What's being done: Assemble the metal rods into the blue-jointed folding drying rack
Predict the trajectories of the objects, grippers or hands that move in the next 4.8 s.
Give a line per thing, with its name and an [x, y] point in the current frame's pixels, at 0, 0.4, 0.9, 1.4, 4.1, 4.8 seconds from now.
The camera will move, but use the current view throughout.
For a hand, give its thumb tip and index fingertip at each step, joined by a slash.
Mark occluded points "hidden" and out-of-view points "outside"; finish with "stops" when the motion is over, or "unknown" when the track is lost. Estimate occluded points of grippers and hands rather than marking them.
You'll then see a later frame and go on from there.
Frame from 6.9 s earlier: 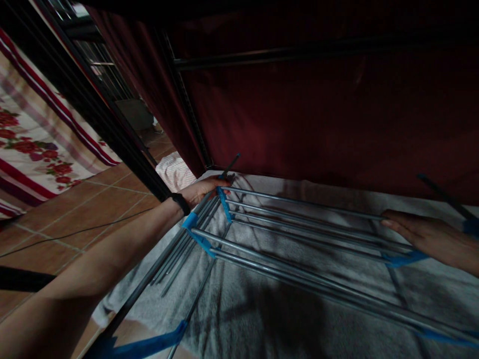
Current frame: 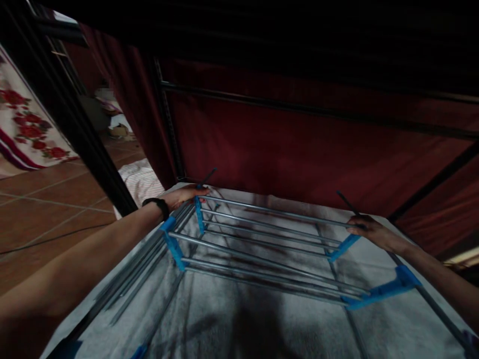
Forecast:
metal rod: [266, 264] [266, 264] [266, 264] [266, 264] [266, 264] [255, 257]
right hand: [348, 229]/[347, 226] [348, 228]/[347, 226] [348, 228]/[344, 223] [350, 224]/[346, 226] [360, 196]/[353, 182] [358, 314]/[359, 286]

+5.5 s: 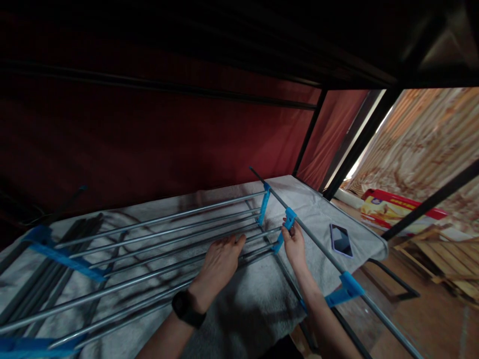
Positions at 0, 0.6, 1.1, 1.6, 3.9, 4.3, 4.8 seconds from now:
metal rod: [176, 216] [176, 216] [176, 216] [176, 216] [206, 211] stops
left hand: [230, 252]/[247, 240] [231, 246]/[245, 238] [231, 247]/[248, 234] [233, 245]/[249, 233] [21, 208]/[33, 215] [64, 222]/[71, 235] [78, 229]/[74, 233]
right hand: [283, 228]/[283, 217] [284, 227]/[281, 221] [283, 227]/[282, 218] [283, 226]/[283, 217] [173, 225]/[168, 224] [173, 224]/[176, 225] [175, 223]/[177, 222]

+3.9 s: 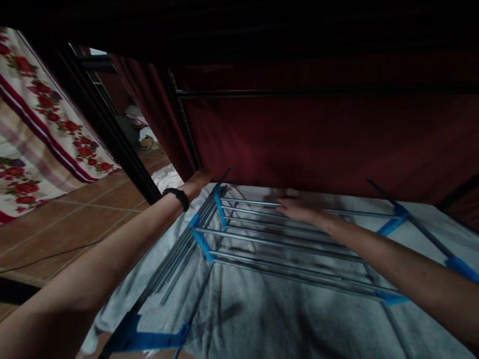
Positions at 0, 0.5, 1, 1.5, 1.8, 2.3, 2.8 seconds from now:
left hand: [217, 169]/[218, 174] [227, 183]/[227, 191] [230, 189]/[228, 191] [231, 194]/[228, 192] stops

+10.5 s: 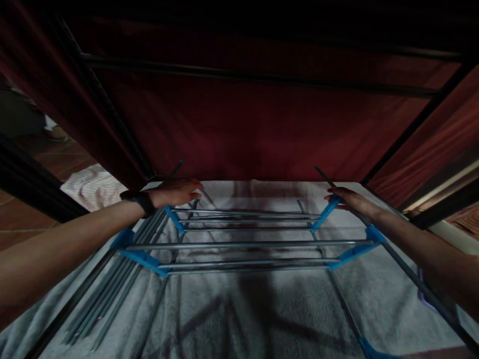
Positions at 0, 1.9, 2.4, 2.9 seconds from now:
metal rod: [239, 211] [241, 175] [265, 260] [243, 295]
left hand: [200, 195]/[203, 193] [213, 188]/[216, 191] [196, 266]/[211, 261] [209, 283]/[219, 292]

